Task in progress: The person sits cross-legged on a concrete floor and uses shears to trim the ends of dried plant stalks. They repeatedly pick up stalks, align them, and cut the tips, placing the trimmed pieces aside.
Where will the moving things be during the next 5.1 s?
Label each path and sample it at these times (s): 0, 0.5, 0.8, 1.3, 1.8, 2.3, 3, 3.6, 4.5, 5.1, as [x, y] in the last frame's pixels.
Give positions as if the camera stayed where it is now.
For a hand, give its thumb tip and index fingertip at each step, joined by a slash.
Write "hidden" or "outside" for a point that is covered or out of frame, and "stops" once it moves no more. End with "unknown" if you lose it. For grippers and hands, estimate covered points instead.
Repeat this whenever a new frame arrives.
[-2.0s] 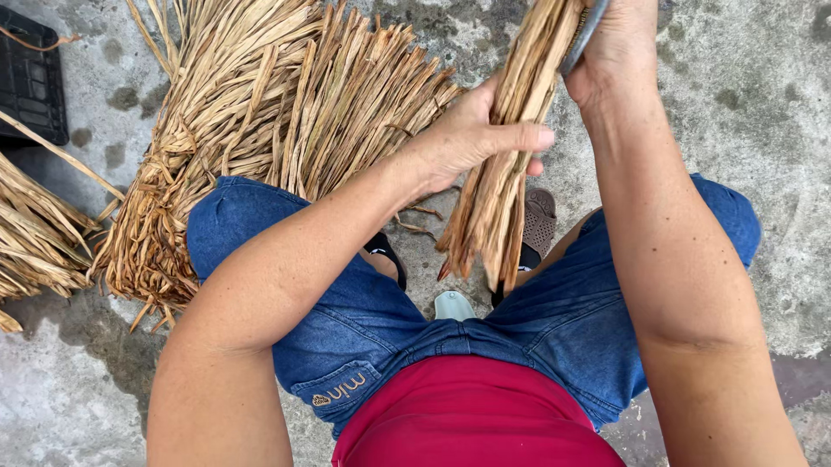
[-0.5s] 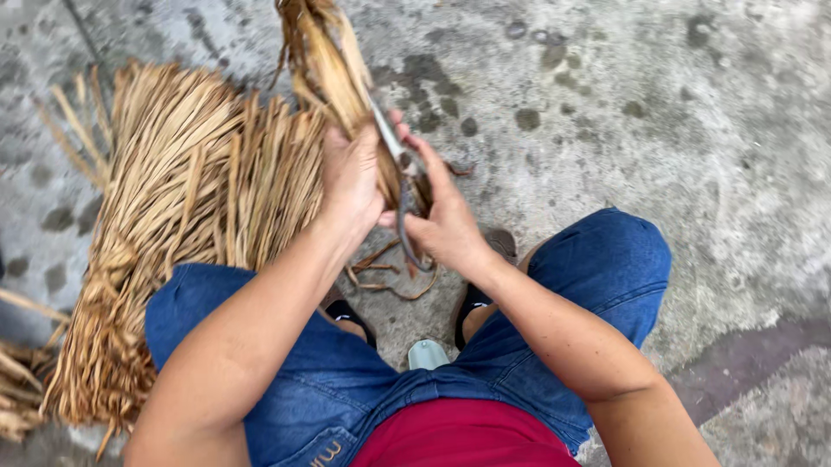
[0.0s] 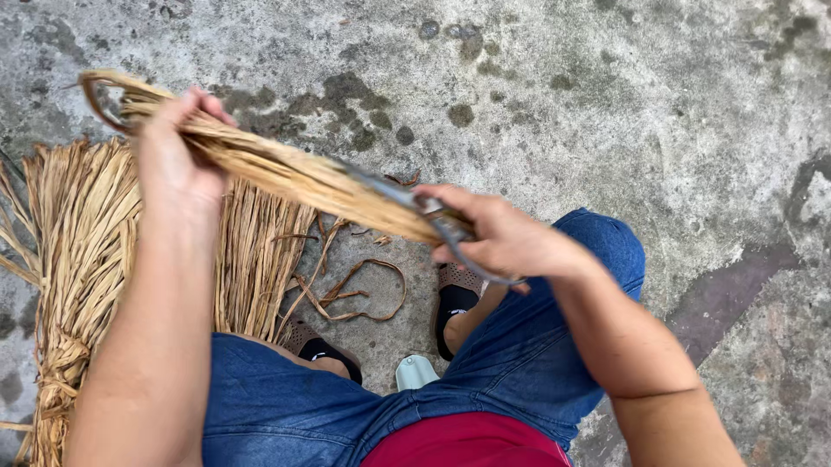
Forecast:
large metal shears: [435, 218] [583, 153] [542, 203] [554, 201] [603, 173] [473, 177] [443, 160] [375, 216] [355, 227] [360, 226]
small bundle of long wavy dried stalks: [292, 171] [562, 81] [531, 116] [506, 121] stops
handful of flat dried stalks: hidden hidden hidden hidden hidden hidden hidden [282, 197] [318, 204] [315, 208]
left hand: [195, 90]/[187, 92] [448, 64]/[435, 30] [345, 190]/[340, 178] [271, 249]/[266, 241] [242, 243]/[236, 235] [256, 262]/[228, 258] [264, 224]/[264, 222] [284, 217]/[286, 187] [313, 223]/[334, 232] [307, 223]/[336, 226]
right hand: [436, 257]/[412, 195] [555, 160]/[574, 117] [509, 199]/[531, 179] [536, 213]/[545, 203] [594, 165]/[591, 145] [496, 211]/[476, 161] [451, 193]/[444, 152] [382, 275]/[371, 193] [352, 284]/[354, 201] [357, 273]/[348, 207]

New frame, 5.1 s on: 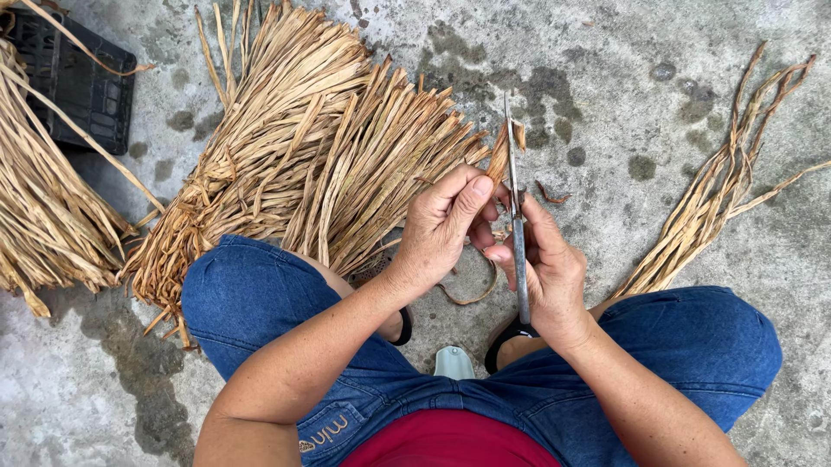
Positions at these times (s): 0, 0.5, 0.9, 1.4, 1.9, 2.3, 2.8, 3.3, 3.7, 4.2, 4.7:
large metal shears: [517, 214] [563, 192] [544, 197] [548, 188] [634, 182] [581, 204] [526, 220] [529, 218] [567, 208] [559, 206] [547, 204]
handful of flat dried stalks: [495, 175] [312, 154] [329, 200] [367, 185] [491, 238] [492, 207] [483, 194] [489, 198] [356, 141] [333, 208] [368, 184]
left hand: [483, 185]/[498, 201] [315, 60]/[329, 62] [334, 161]/[334, 171] [393, 141]/[393, 136] [497, 256]/[509, 241] [516, 209]/[522, 201] [500, 191]/[506, 186] [507, 200]/[510, 196] [337, 76]/[345, 72] [339, 161]/[336, 166] [376, 163]/[373, 167]
right hand: [489, 252]/[515, 191] [542, 216]/[545, 182] [530, 221]/[531, 192] [528, 215]/[541, 178] [565, 207]/[613, 169] [525, 233]/[566, 175] [487, 251]/[527, 192] [496, 245]/[515, 204] [537, 223]/[541, 204] [532, 227]/[534, 209] [523, 225]/[525, 205]

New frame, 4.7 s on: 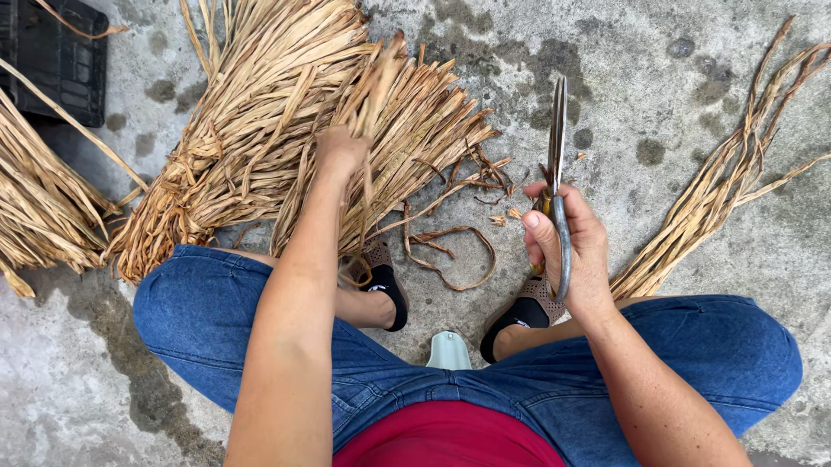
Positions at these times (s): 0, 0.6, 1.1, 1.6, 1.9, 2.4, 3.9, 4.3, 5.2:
large metal shears: [553, 192] [635, 168] [594, 183] [613, 184] [604, 184] [592, 186] [565, 195] [557, 198] [589, 178]
handful of flat dried stalks: [364, 162] [492, 214] [493, 218] [497, 223] [498, 217] [487, 212] [313, 118] [322, 130] [401, 158]
left hand: [372, 140]/[368, 145] [482, 230]/[476, 218] [501, 231]/[498, 227] [503, 234]/[516, 196] [511, 237]/[516, 209] [498, 210]/[490, 203] [334, 72]/[338, 63] [354, 64]/[346, 65] [438, 131]/[435, 126]
right hand: [526, 214]/[530, 192] [556, 200]/[597, 159] [522, 217]/[558, 175] [536, 216]/[585, 172] [538, 216]/[568, 175] [533, 220]/[563, 176] [540, 210]/[533, 195] [534, 211]/[525, 199] [542, 197]/[562, 170]

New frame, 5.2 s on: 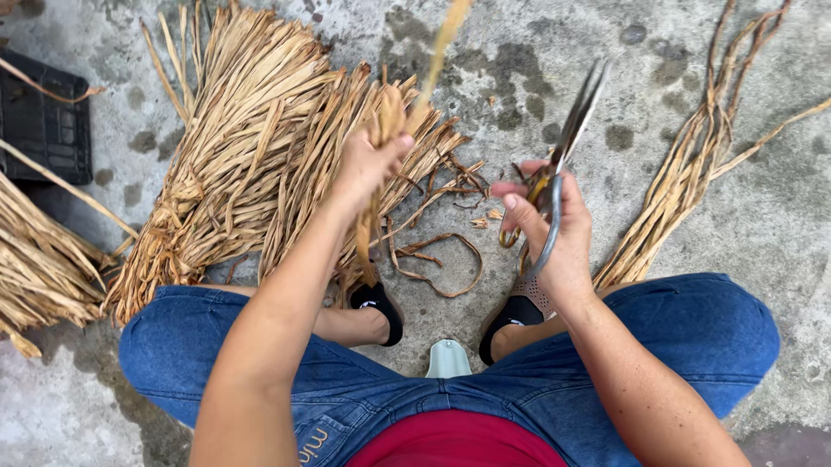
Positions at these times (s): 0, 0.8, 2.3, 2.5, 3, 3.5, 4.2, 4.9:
large metal shears: [552, 171] [556, 174] [478, 223] [495, 216] [528, 201] [523, 200] [524, 189] [590, 163]
handful of flat dried stalks: [377, 175] [465, 209] [423, 206] [418, 205] [290, 172] [354, 202] [352, 213] [428, 228]
left hand: [408, 145]/[406, 141] [488, 221]/[477, 194] [436, 188]/[439, 179] [430, 177]/[435, 173] [304, 96]/[297, 100] [384, 179]/[369, 157] [385, 187]/[374, 168] [443, 219]/[448, 204]
right hand: [510, 195]/[526, 167] [495, 211]/[529, 166] [448, 256]/[472, 207] [463, 241]/[478, 211] [504, 217]/[501, 204] [501, 215]/[498, 206] [499, 205]/[501, 193] [521, 197]/[559, 157]

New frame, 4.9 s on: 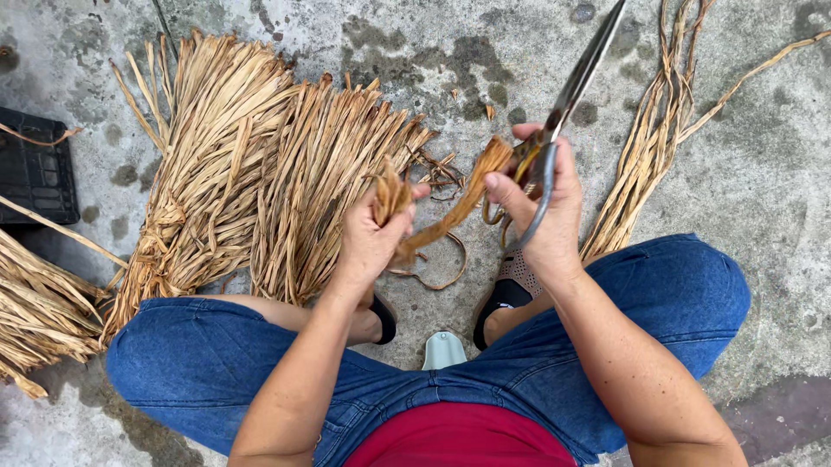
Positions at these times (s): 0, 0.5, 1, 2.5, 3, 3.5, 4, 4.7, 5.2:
large metal shears: [545, 136] [512, 164] [502, 177] [499, 186] [447, 215] [450, 212] [470, 205] [487, 194] [491, 186]
handful of flat dried stalks: [403, 221] [415, 215] [415, 228] [411, 221] [399, 222] [401, 223] [396, 219] [338, 212] [355, 228]
left hand: [418, 212]/[421, 196] [434, 210]/[437, 194] [429, 219]/[438, 210] [428, 205]/[426, 200] [406, 190]/[409, 192] [410, 190]/[410, 190] [403, 186]/[407, 178] [338, 150]/[336, 153] [360, 171]/[340, 164]
right hand: [486, 178]/[516, 135] [456, 214]/[481, 155] [448, 227]/[474, 167] [447, 224]/[475, 165] [420, 261]/[447, 193] [425, 253]/[450, 202] [442, 232]/[455, 205] [465, 213]/[467, 202] [470, 207]/[472, 197]

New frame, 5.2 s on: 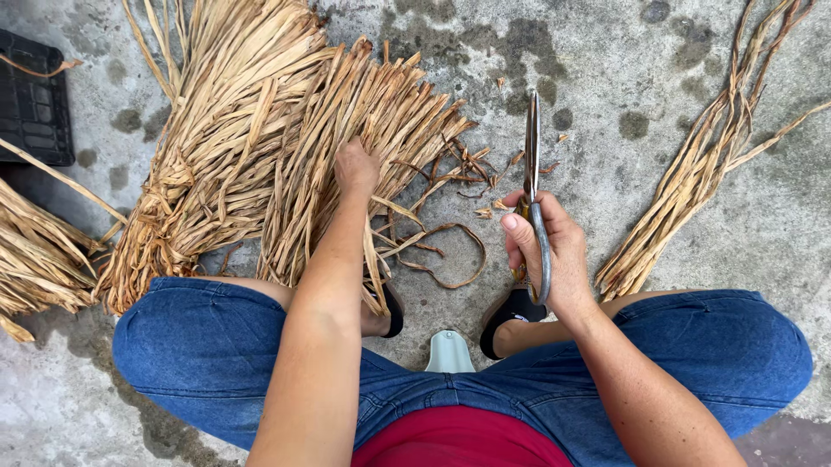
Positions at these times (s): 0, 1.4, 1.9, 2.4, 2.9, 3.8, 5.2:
large metal shears: [531, 197] [503, 211] [538, 200] [524, 206] [531, 191] [498, 214] [546, 199]
handful of flat dried stalks: [367, 208] [408, 179] [320, 171] [365, 209] [377, 188] [418, 215] [307, 170]
left hand: [382, 148]/[360, 137] [441, 177]/[436, 155] [325, 102]/[326, 106] [366, 137]/[356, 141] [401, 139]/[401, 133] [443, 180]/[443, 171] [314, 85]/[314, 84]
right hand: [505, 216]/[507, 204] [477, 245]/[496, 195] [505, 226]/[514, 201] [500, 230]/[506, 207] [503, 214]/[515, 186] [457, 264]/[499, 188] [515, 221]/[524, 199]

